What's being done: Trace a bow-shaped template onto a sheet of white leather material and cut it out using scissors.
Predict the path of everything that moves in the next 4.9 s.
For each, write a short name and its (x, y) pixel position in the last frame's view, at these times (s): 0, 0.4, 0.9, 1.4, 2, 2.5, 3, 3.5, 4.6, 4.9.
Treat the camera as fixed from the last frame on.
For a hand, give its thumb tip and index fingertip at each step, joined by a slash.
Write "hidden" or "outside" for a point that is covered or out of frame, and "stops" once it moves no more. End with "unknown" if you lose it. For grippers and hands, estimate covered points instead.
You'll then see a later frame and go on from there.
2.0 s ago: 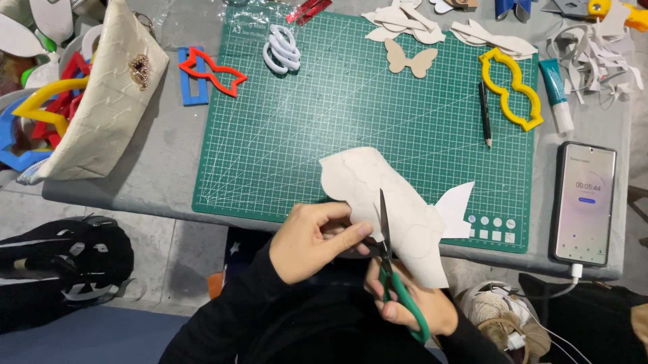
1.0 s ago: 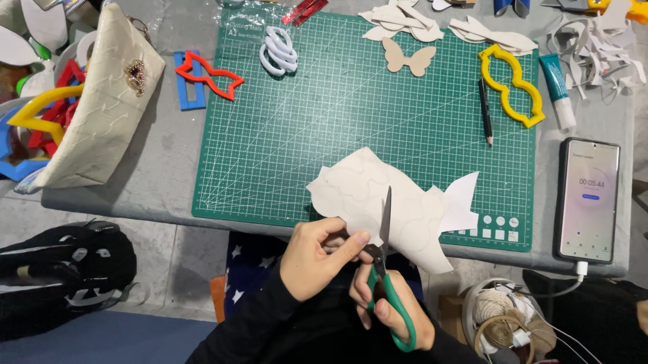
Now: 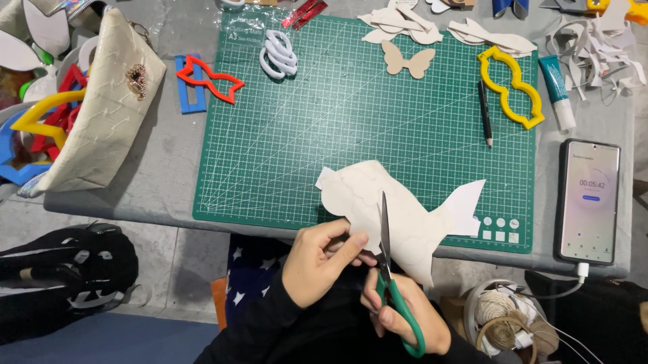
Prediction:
left hand: (368, 237)/(352, 258) (366, 238)/(356, 259) (363, 238)/(358, 256) (358, 228)/(351, 250) (360, 234)/(353, 256) (360, 237)/(350, 260) (356, 231)/(356, 251) stops
right hand: (383, 309)/(378, 307) (386, 303)/(379, 305) (379, 308)/(378, 308) (380, 304)/(366, 308) (377, 299)/(369, 306) (376, 310)/(374, 312) (375, 311)/(371, 312) (382, 293)/(368, 304) (377, 294)/(376, 306) (383, 297)/(381, 304)

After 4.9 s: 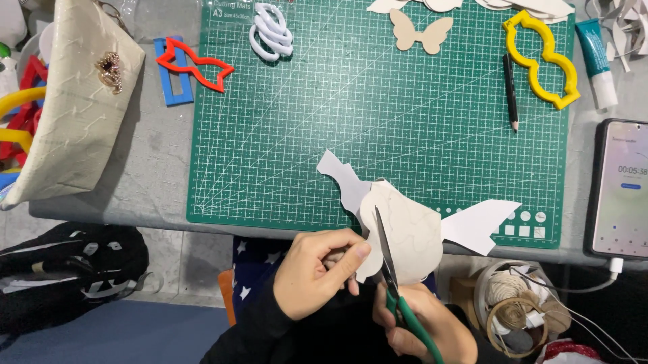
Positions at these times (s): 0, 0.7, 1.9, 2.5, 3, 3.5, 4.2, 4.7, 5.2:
green-handled scissors: (391, 285) (396, 286) (400, 285) (390, 294) (390, 296) (388, 290) (409, 300) stops
white leather sheet: (403, 229) (402, 232) (401, 234) (402, 235) (403, 236) (401, 233) (427, 235) stops
left hand: (369, 248)/(365, 269) (367, 251)/(360, 275) (366, 249)/(365, 259) (374, 253)/(371, 268) (374, 256)/(371, 270) (372, 253)/(369, 265) (387, 248)/(384, 253) stops
right hand: (395, 333)/(393, 327) (405, 332)/(406, 319) (402, 336)/(419, 321) (391, 335)/(386, 331) (382, 329)/(376, 321) (382, 324)/(381, 324) (395, 351)/(392, 322) (393, 356)/(395, 330) (389, 347)/(391, 325)

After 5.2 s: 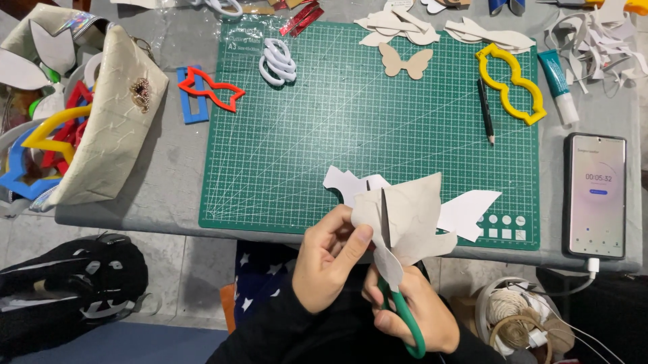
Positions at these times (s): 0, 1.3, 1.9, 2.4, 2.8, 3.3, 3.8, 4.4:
green-handled scissors: (390, 275) (389, 262) (390, 261) (392, 267) stops
left hand: (368, 230)/(371, 236) (376, 229)/(385, 230) (369, 227)/(379, 225) (367, 228)/(371, 238) (368, 232)/(376, 239) (368, 232)/(366, 248) stops
right hand: (375, 311)/(379, 304) (388, 287)/(374, 298) (384, 287)/(378, 299) (381, 296)/(383, 305) (386, 297)/(381, 303) (387, 296)/(386, 307) (383, 301)/(387, 306) (383, 298)/(394, 305)

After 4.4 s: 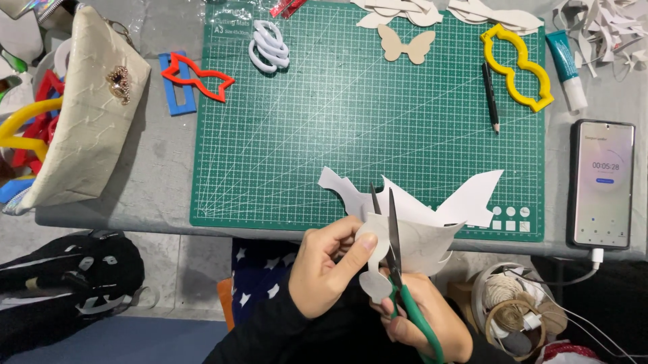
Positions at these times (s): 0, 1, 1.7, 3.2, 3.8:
green-handled scissors: (397, 278) (401, 275) (405, 272) (412, 256) (419, 217)
white leather sheet: (410, 231) (412, 230) (412, 229) (417, 222) (435, 191)
left hand: (374, 238)/(373, 257) (377, 243)/(349, 265) (379, 247)/(354, 264) (390, 222)/(382, 239) (412, 183)/(406, 200)
right hand: (388, 309)/(397, 312) (404, 321)/(401, 314) (419, 326)/(413, 307) (409, 307)/(410, 300) (409, 263)/(400, 259)

